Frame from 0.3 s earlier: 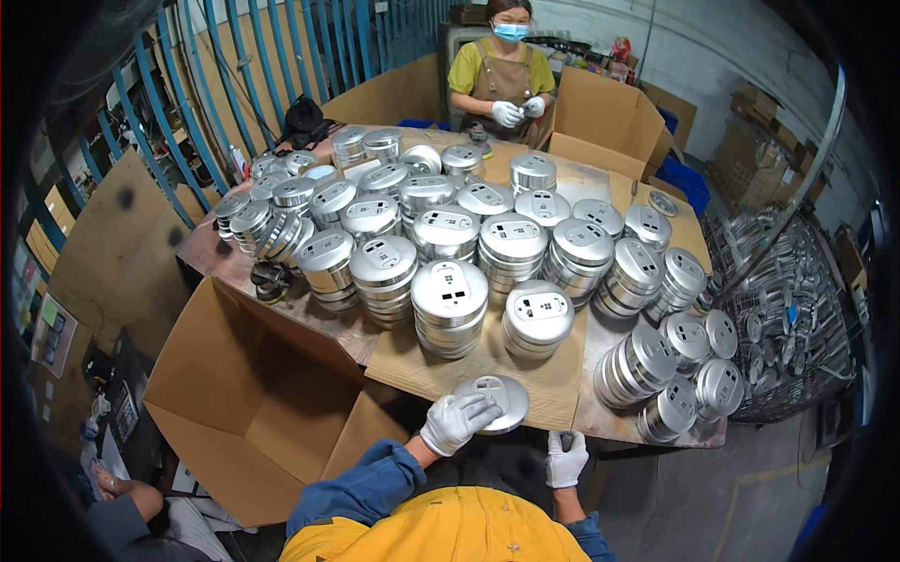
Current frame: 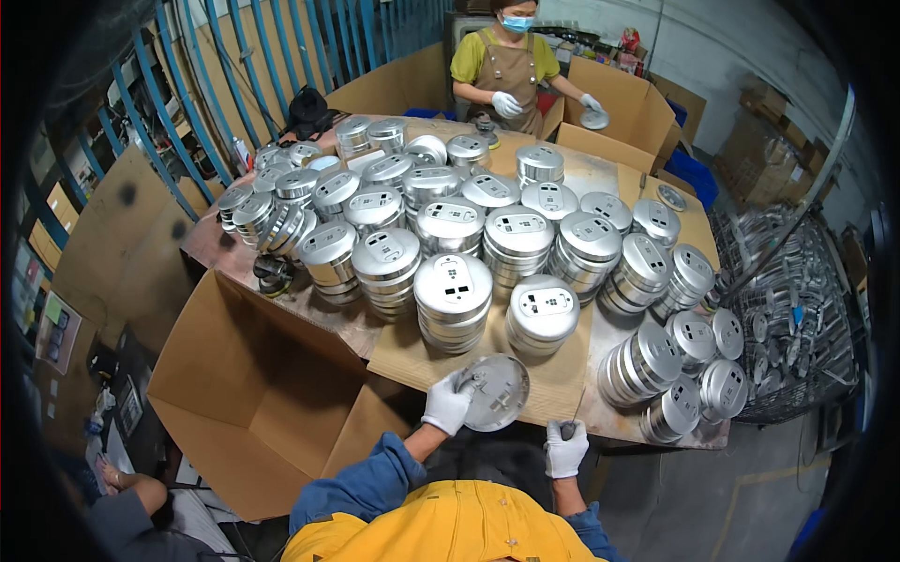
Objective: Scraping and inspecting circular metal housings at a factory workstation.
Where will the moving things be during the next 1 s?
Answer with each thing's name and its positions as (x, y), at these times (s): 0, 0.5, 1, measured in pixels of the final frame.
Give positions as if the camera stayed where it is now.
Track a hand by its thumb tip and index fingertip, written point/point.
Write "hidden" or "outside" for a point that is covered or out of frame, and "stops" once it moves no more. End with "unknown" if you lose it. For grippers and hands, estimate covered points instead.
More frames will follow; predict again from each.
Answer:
round silver metal housing: (492, 392) (510, 379) (508, 388)
slender metal scraping tool: (568, 429) (595, 410) (602, 432)
left hand: (476, 388)/(472, 373) (451, 346)/(492, 349) (445, 342)/(487, 342)
right hand: (551, 423)/(558, 428) (550, 408)/(565, 408) (551, 423)/(567, 421)

